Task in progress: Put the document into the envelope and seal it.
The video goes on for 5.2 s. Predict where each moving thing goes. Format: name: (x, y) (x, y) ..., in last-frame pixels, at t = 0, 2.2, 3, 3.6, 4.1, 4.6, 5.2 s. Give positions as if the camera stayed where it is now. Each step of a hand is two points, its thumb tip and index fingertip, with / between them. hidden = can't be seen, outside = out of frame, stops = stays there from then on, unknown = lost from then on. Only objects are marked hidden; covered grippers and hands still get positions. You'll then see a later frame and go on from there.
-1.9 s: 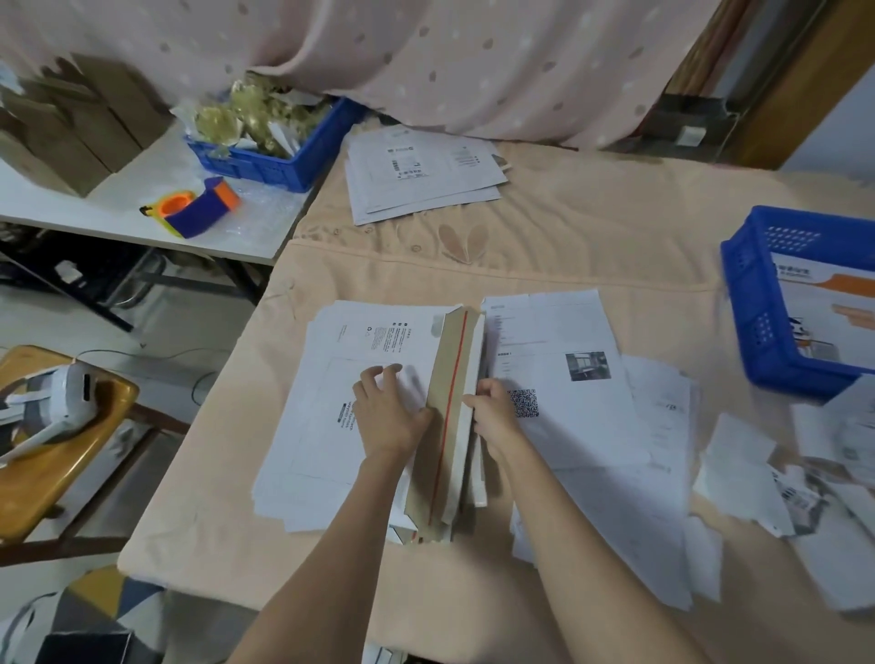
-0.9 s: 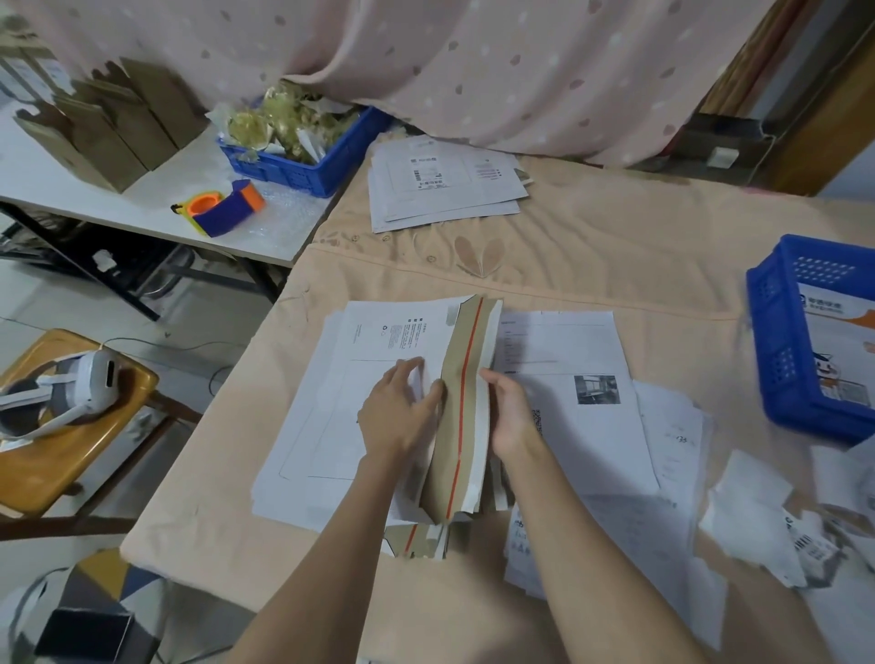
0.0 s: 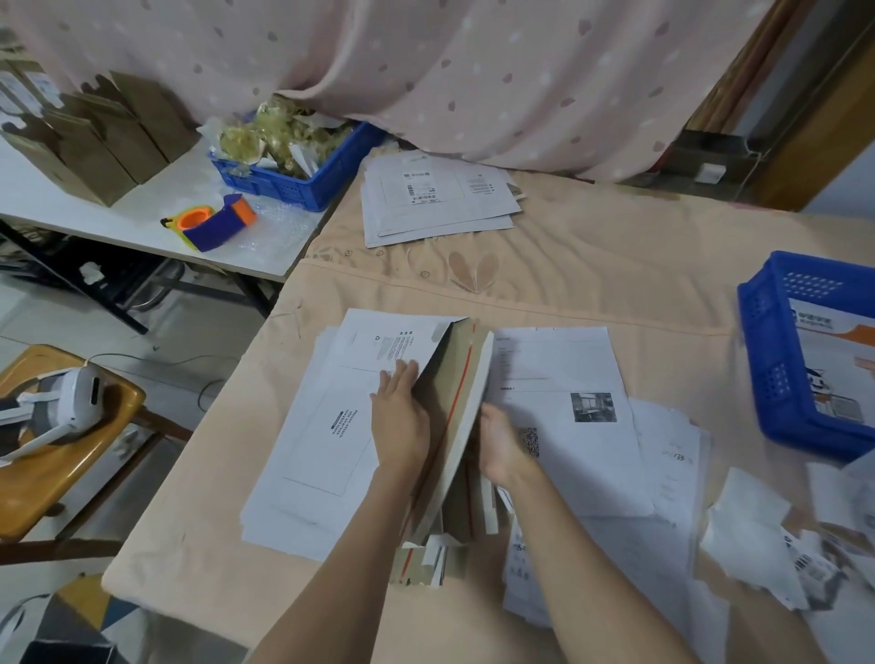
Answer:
white and orange cardboard express envelope: (383, 427) (399, 412) (406, 418) (410, 417) (436, 431) (435, 428) (424, 416)
printed document with photo and QR code: (566, 418) (566, 418) (566, 418) (566, 418) (572, 418) (574, 419) (630, 399)
left hand: (394, 406)/(410, 364) (446, 362)/(452, 338) (430, 394)/(452, 348) (430, 374)/(452, 341) (440, 379)/(465, 349) (436, 375)/(461, 345) (448, 377)/(467, 347)
right hand: (469, 400)/(443, 410) (441, 363)/(438, 357) (452, 347)/(429, 339) (461, 374)/(450, 370) (588, 426)/(643, 436) (612, 445)/(651, 436) (694, 403)/(705, 400)

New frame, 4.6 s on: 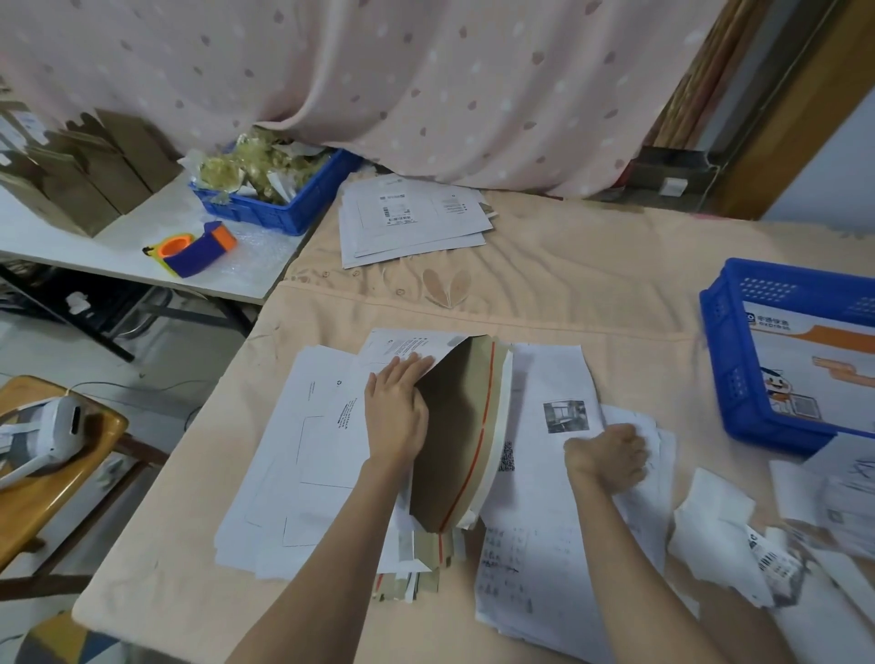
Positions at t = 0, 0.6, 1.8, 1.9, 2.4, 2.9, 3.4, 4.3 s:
white and orange cardboard express envelope: (403, 441) (393, 429) (396, 426) (395, 426) (406, 426) (421, 422) (425, 422) (454, 411)
printed document with photo and QR code: (544, 427) (594, 405) (528, 413) (519, 415) (494, 418) (487, 415) (485, 393) hidden
left hand: (403, 389)/(427, 358) (416, 391)/(434, 360) (432, 395)/(442, 354) (433, 392)/(441, 354) (449, 381)/(453, 348) (458, 379)/(462, 346) (464, 375)/(468, 343) (465, 327)/(443, 293)
right hand: (581, 452)/(618, 441) (651, 406)/(664, 403) (583, 403)/(586, 388) (569, 406)/(568, 398) (519, 421)/(518, 407) (492, 434)/(484, 404) (482, 416)/(478, 408) (531, 408)/(525, 382)

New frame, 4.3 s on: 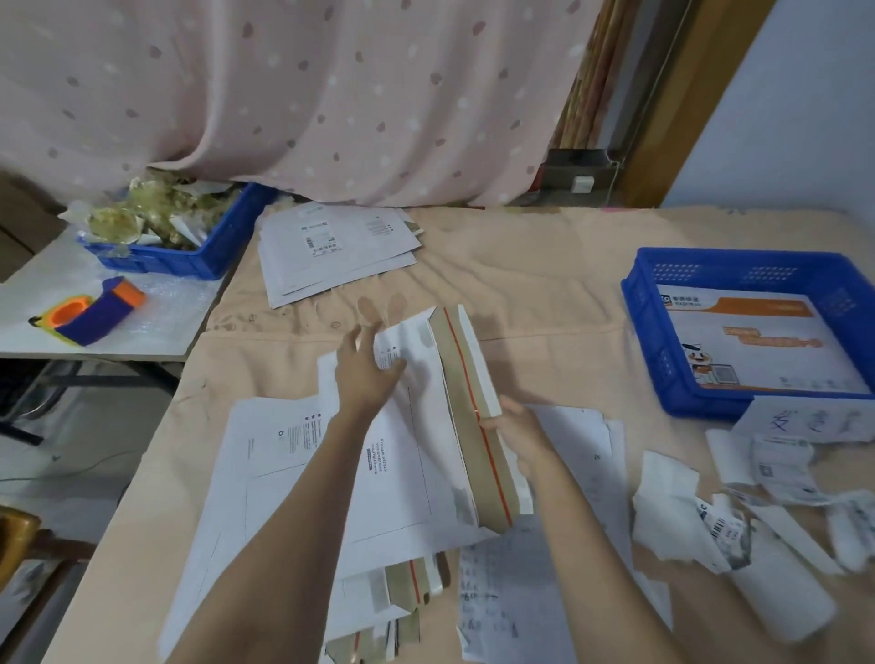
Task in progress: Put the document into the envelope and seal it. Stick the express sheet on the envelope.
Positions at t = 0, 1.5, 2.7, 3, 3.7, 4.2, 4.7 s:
white and orange cardboard express envelope: (407, 445) (489, 456) (500, 480) (502, 479) (499, 482) (518, 486) (520, 500)
left hand: (405, 356)/(378, 324) (397, 447)/(392, 437) (415, 447)/(415, 419) (418, 448)/(415, 419) (549, 451)/(547, 414) (566, 422)/(567, 411) (721, 566)/(739, 553)
right hand: (483, 426)/(473, 401) (570, 452)/(590, 451) (428, 444)/(425, 404) (429, 465)/(428, 413) (565, 446)/(574, 416) (609, 430)/(610, 401) (738, 554)/(733, 549)

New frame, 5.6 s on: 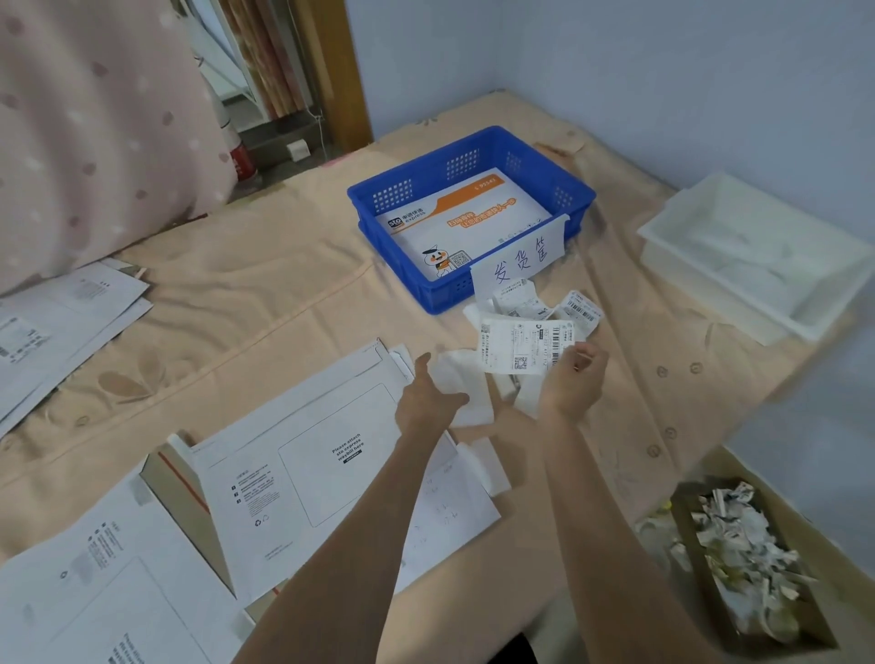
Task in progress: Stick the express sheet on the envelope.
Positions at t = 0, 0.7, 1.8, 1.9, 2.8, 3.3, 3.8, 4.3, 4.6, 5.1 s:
express shipping label with barcode: (526, 346) (472, 366) (454, 337) (454, 337) (440, 363) (443, 351) (431, 365) (416, 359) (401, 353) (401, 350)
white label backing paper: hidden hidden hidden hidden hidden hidden (458, 354) (463, 358) (465, 353) (504, 347)
left hand: (462, 393)/(427, 354) (437, 355)/(440, 360) (445, 349)/(448, 351) (442, 350)/(446, 350) (407, 352)/(417, 353) (439, 358)/(422, 372) (421, 370)/(424, 363) (402, 347)/(402, 337) (382, 347)/(386, 339) (372, 351)/(374, 340)
right hand: (580, 352)/(578, 346) (485, 373)/(509, 338) (462, 347)/(461, 349) (464, 345)/(463, 348) (463, 338)/(445, 351) (449, 353)/(448, 366) (440, 347)/(445, 357) (452, 348)/(458, 347) (457, 350)/(463, 351) (511, 349)/(511, 353)

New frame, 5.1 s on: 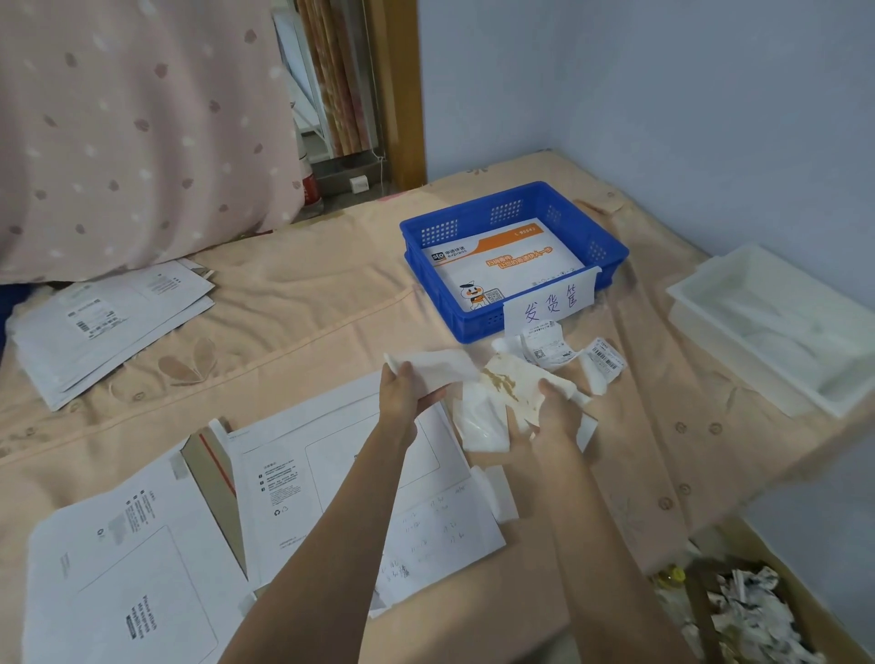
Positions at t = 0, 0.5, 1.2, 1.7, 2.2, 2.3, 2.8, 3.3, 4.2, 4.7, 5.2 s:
express shipping label with barcode: (432, 370) (476, 375) (533, 371) (499, 369) (410, 398) (398, 410) (362, 439) (370, 446) stops
white label backing paper: (526, 383) (583, 389) (510, 395) stops
left hand: (407, 366)/(409, 357) (465, 371)/(439, 359) (492, 386)/(487, 361) (479, 359)/(485, 369) (383, 408)/(389, 417) (368, 421)/(375, 428) (353, 458)/(346, 440) (354, 453)/(351, 432) (349, 455)/(348, 431) stops
right hand: (533, 382)/(533, 387) (595, 376)/(585, 384) (543, 381)/(552, 380) (492, 405)/(505, 378) (435, 390)/(428, 396) (422, 395)/(416, 404) (389, 448)/(371, 428) (392, 442)/(374, 425) (392, 442)/(369, 420) (390, 443)/(369, 421) (391, 442)/(376, 414)

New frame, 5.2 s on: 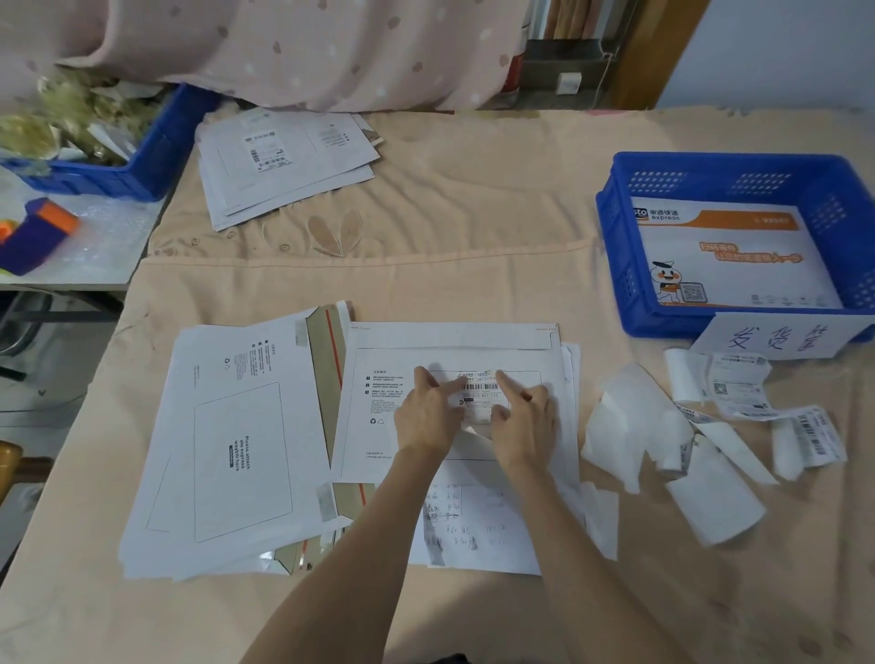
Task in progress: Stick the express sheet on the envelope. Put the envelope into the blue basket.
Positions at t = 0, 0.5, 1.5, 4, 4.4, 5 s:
white and orange cardboard express envelope: (450, 404) (450, 404) (450, 404) (475, 335) (462, 338) (469, 380)
left hand: (456, 405)/(461, 376) (474, 437)/(465, 372) (462, 463)/(464, 370) (447, 219)/(465, 234) (383, 280)/(383, 289) (382, 367)/(353, 372)
right hand: (505, 408)/(500, 371) (477, 450)/(509, 379) (509, 455)/(501, 370) unknown

